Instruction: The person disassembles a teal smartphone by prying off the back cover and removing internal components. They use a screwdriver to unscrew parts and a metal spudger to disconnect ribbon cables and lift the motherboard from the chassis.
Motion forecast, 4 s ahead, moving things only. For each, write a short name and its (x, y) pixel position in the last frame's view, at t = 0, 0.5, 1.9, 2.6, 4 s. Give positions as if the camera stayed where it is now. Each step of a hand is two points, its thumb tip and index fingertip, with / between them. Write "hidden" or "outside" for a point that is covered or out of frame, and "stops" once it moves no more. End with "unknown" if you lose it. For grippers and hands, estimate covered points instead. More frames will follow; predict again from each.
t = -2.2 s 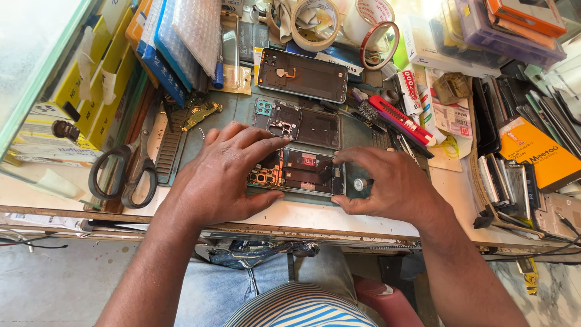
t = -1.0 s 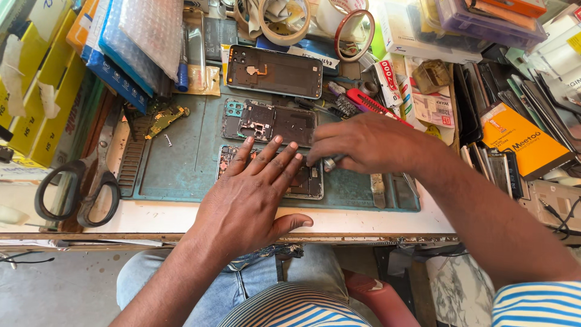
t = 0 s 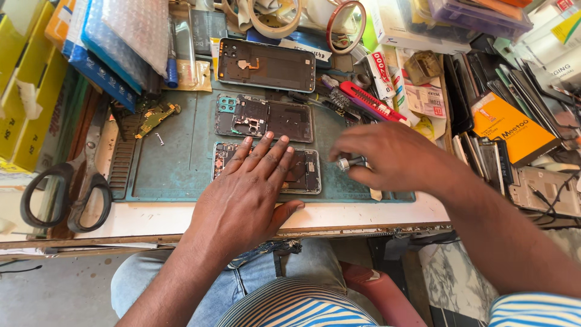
silver precision screwdriver: (350, 163) (362, 158) (367, 147) stops
tape-wrapped flat metal spudger: (376, 193) hidden (400, 151) (397, 137) (357, 180)
right hand: (353, 173)/(339, 159) (346, 171)/(351, 151) (385, 166)/(389, 165) (367, 167)/(382, 139) (333, 188)/(329, 189)

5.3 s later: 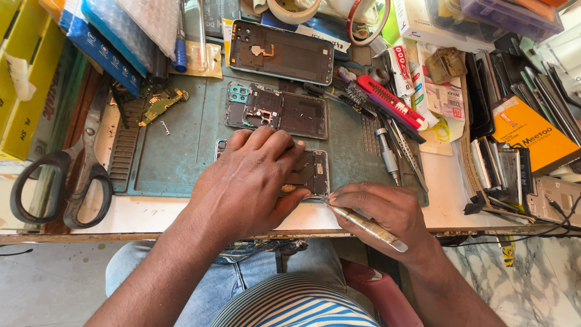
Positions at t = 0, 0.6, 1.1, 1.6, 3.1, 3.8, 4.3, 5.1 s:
tape-wrapped flat metal spudger: (367, 225) (367, 226) (369, 217) (363, 174) (351, 240) (384, 228) (360, 248) (367, 238)
left hand: (305, 198)/(300, 154) (307, 198)/(300, 156) (306, 198)/(301, 154) (306, 200)/(300, 154) (306, 201)/(302, 152) (302, 217)/(307, 156) (301, 218)/(304, 162) (298, 218)/(303, 168)
right hand: (337, 215)/(337, 200) (336, 213)/(337, 201) (337, 213)/(336, 199) (334, 199)/(338, 191) (335, 217)/(334, 205) (340, 213)/(347, 209) (331, 228)/(333, 216) (333, 222)/(335, 214)

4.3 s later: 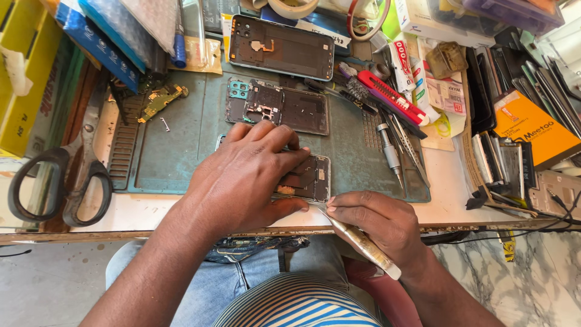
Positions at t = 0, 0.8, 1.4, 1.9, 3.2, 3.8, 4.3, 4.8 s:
teal smartphone chassis: (300, 174) (300, 176) (302, 174) (300, 174) (301, 173) (280, 164) stops
tape-wrapped flat metal spudger: (361, 242) (364, 232) (341, 252) (348, 248) (398, 157) (382, 166) (376, 163) (371, 168)
small black phone speaker cover: (320, 177) (320, 177) (320, 177) (320, 177) (319, 174) (250, 154) (255, 163) (252, 163)
left hand: (302, 212)/(305, 157) (299, 212)/(303, 162) (299, 213)/(299, 162) (307, 213)/(299, 166) (318, 210)/(307, 159) (250, 187)/(230, 125) (258, 196)/(238, 132) (256, 195)/(237, 131)
right hand: (331, 222)/(334, 210) (334, 216)/(336, 208) (324, 228)/(325, 211) (327, 224)/(324, 210) (355, 178)/(370, 183) (365, 157)/(353, 133) (369, 144)/(347, 131) (351, 138)/(343, 117)

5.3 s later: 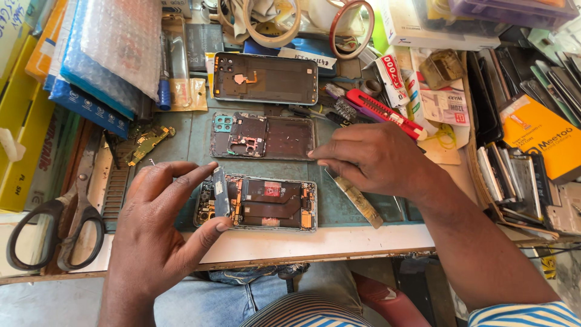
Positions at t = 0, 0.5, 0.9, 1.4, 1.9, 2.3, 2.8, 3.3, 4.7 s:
small black phone speaker cover: (221, 192) (211, 193) (212, 195) (216, 196) (215, 199) (209, 197) (271, 198) (305, 179) (318, 187)
left hand: (228, 220)/(208, 165) (214, 219)/(205, 166) (214, 222)/(205, 170) (221, 223)/(206, 173) (217, 223)/(210, 176) (204, 220)/(209, 177) (266, 211)/(271, 184) (270, 157)/(310, 206) (300, 184)/(295, 192)
right hand: (321, 168)/(315, 157) (325, 168)/(319, 159) (322, 170)/(317, 161) (322, 173)/(318, 163) (321, 175)/(317, 165) (321, 174)/(315, 164) (307, 195)/(299, 164) (318, 187)/(324, 184) (320, 173)/(312, 169)

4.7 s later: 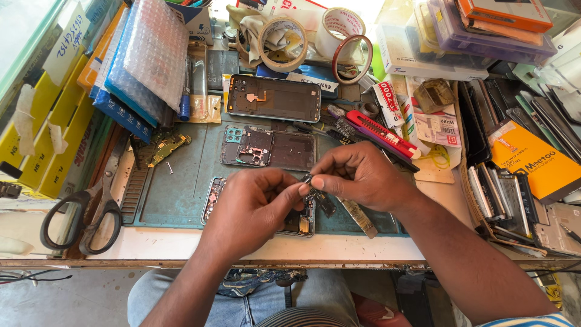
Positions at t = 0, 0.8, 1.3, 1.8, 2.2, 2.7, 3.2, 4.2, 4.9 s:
small black phone speaker cover: (318, 194) (290, 138) stops
left hand: (302, 190)/(297, 198) (222, 190)/(217, 188) (224, 190)/(219, 189) (254, 223)/(241, 186) (265, 238)/(242, 171) (265, 249)/(239, 161) (266, 248)/(242, 167) (264, 243)/(242, 172) (264, 245)/(248, 164)
right hand: (320, 182)/(313, 178) (297, 133)/(299, 129) (285, 139)/(288, 132) (326, 176)/(320, 170) (327, 188)/(323, 182) (322, 197)/(317, 188) (321, 198)/(316, 190) (324, 201)/(321, 192) (314, 232)/(298, 179)

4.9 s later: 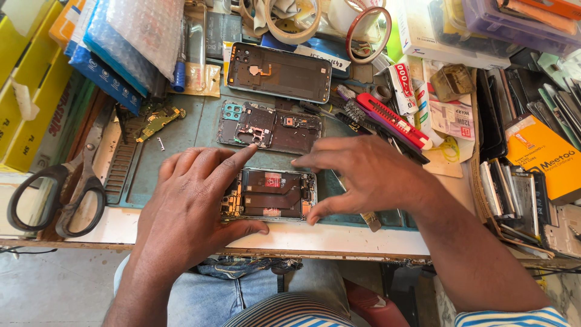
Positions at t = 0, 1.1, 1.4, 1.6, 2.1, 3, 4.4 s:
teal smartphone chassis: (263, 193) (279, 159) (281, 158) (282, 159) (283, 155) (287, 162) (300, 165)
left hand: (265, 231)/(252, 142) (282, 195)/(254, 146) (283, 191)/(254, 147) (285, 192)/(258, 148) (291, 190)/(256, 148) (298, 200)/(259, 154) (315, 190)/(281, 144)
right hand: (318, 220)/(304, 163) (316, 182)/(303, 96) (316, 180)/(305, 96) (316, 179)/(304, 97) (316, 175)/(305, 98) (317, 185)/(308, 96) (328, 183)/(315, 86)

